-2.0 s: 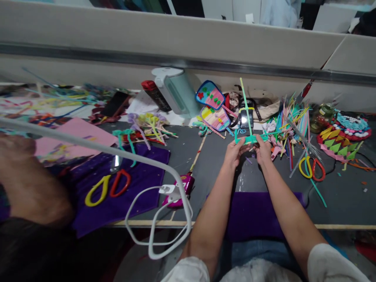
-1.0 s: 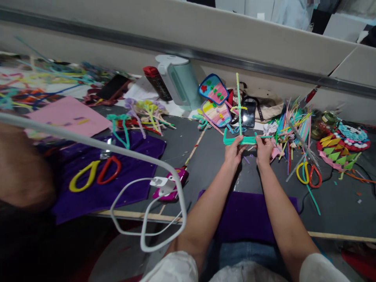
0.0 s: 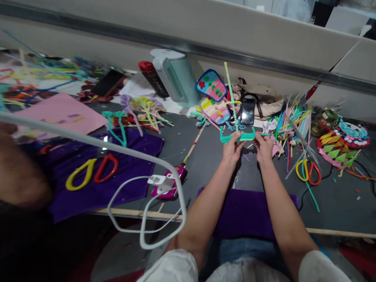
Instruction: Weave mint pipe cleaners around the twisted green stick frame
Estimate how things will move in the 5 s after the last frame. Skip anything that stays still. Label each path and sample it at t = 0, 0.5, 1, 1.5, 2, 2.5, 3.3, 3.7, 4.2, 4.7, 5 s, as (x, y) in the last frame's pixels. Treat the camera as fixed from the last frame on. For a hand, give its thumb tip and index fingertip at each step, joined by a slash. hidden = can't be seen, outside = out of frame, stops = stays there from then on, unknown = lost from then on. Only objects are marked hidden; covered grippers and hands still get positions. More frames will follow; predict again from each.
green stick frame with mint weave: (237, 128) (239, 127) (245, 128) (249, 130) (237, 126) (238, 127) (247, 129) (243, 128) (240, 128) (240, 129) (237, 128)
left hand: (240, 133)/(238, 132) (242, 133)/(239, 132) (246, 134)/(243, 133) (250, 136)/(248, 136) (241, 132)/(238, 131) (242, 132)/(239, 132) (248, 134)/(244, 134) (246, 133)/(242, 132) (243, 133)/(241, 132) (243, 133)/(241, 133) (240, 132)/(238, 132)

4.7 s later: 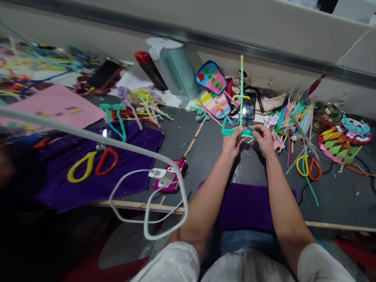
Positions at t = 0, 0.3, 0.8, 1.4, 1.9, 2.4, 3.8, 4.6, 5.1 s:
green stick frame with mint weave: (241, 123) (237, 122) (241, 122) (249, 124) (243, 124) stops
right hand: (252, 131)/(252, 129) (255, 129)/(257, 129) (258, 127)/(261, 128) (260, 128)/(258, 133) (256, 128)/(256, 132) (253, 132)/(257, 123) (258, 128)/(259, 131) (255, 131)/(259, 126) (255, 132)/(253, 123)

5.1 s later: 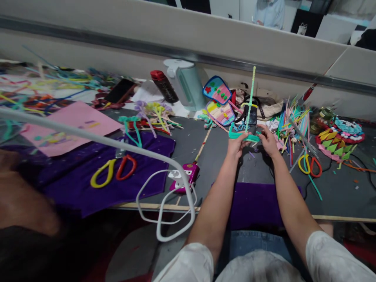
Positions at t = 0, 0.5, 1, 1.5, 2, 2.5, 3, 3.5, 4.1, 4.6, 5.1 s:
green stick frame with mint weave: (247, 128) (245, 128) (246, 128) (245, 130) (245, 133) (244, 136) (246, 127) stops
left hand: (249, 133)/(246, 132) (247, 133)/(245, 132) (248, 134)/(246, 133) (249, 134)/(246, 135) (247, 137)/(243, 139) (246, 139)/(243, 141) (248, 129)/(245, 131) (249, 129)/(246, 132) stops
right hand: (258, 135)/(256, 127) (259, 133)/(260, 134) (260, 131)/(262, 133) (258, 135)/(257, 134) (257, 134)/(257, 138) (256, 134)/(257, 131) (259, 132)/(255, 130) (259, 130)/(259, 131) (262, 128)/(263, 127) (262, 130)/(264, 127) (261, 130)/(261, 128)

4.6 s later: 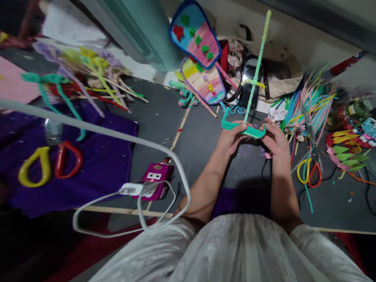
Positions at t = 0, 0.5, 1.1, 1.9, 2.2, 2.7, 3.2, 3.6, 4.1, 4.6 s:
green stick frame with mint weave: (246, 120) (246, 119) (241, 113) (248, 116) (251, 119) (250, 119) (249, 120) (248, 116) (242, 113) (241, 112)
left hand: (248, 126)/(245, 124) (247, 126)/(245, 124) (243, 119)/(241, 119) (240, 121)/(243, 117) (244, 127)/(245, 119) (245, 132)/(245, 121) (244, 132)/(244, 122) (233, 117)/(242, 115) (236, 124)/(239, 113) (236, 123)/(238, 110)
right hand: (264, 125)/(267, 120) (262, 126)/(263, 121) (258, 124)/(259, 123) (262, 122)/(266, 125) (259, 123)/(261, 125) (251, 125)/(255, 127) (250, 123)/(254, 127) (261, 120)/(263, 126) (273, 118)/(270, 123) (306, 127)/(304, 128)

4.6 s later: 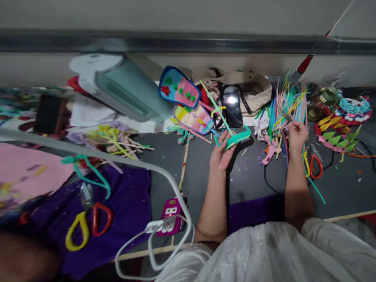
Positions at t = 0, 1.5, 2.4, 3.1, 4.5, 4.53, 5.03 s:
left hand: (228, 141)/(226, 130) (227, 139)/(229, 132) (230, 141)/(233, 134) (230, 140)/(233, 136) (233, 146)/(231, 131) stops
right hand: (290, 124)/(289, 125) (278, 131)/(280, 135) (282, 134)/(285, 129) (249, 151)/(247, 149) (277, 128)/(281, 129) (276, 128)/(280, 129) (278, 133)/(283, 130)

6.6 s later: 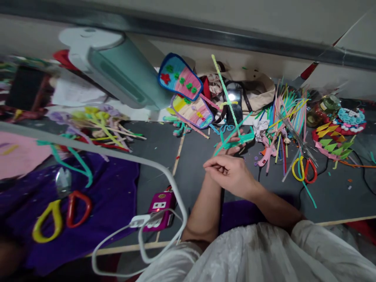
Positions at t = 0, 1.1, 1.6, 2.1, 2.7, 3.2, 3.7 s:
green stick frame with mint weave: (238, 130) (226, 127) stops
long mint pipe cleaner: (233, 132) (224, 134) (220, 140) (221, 140) (225, 139) (228, 138) (266, 124)
left hand: (239, 150)/(236, 144) (229, 140)/(226, 131) (224, 136)/(227, 135) (227, 136)/(229, 136) (228, 135)/(226, 125) (229, 137)/(229, 131) (229, 137)/(224, 125)
right hand: (206, 170)/(201, 170) (265, 122)/(265, 124) (276, 142)/(282, 139) (283, 135)/(286, 129) (259, 133)/(259, 139) (241, 130)/(245, 131) (271, 119)/(271, 127)

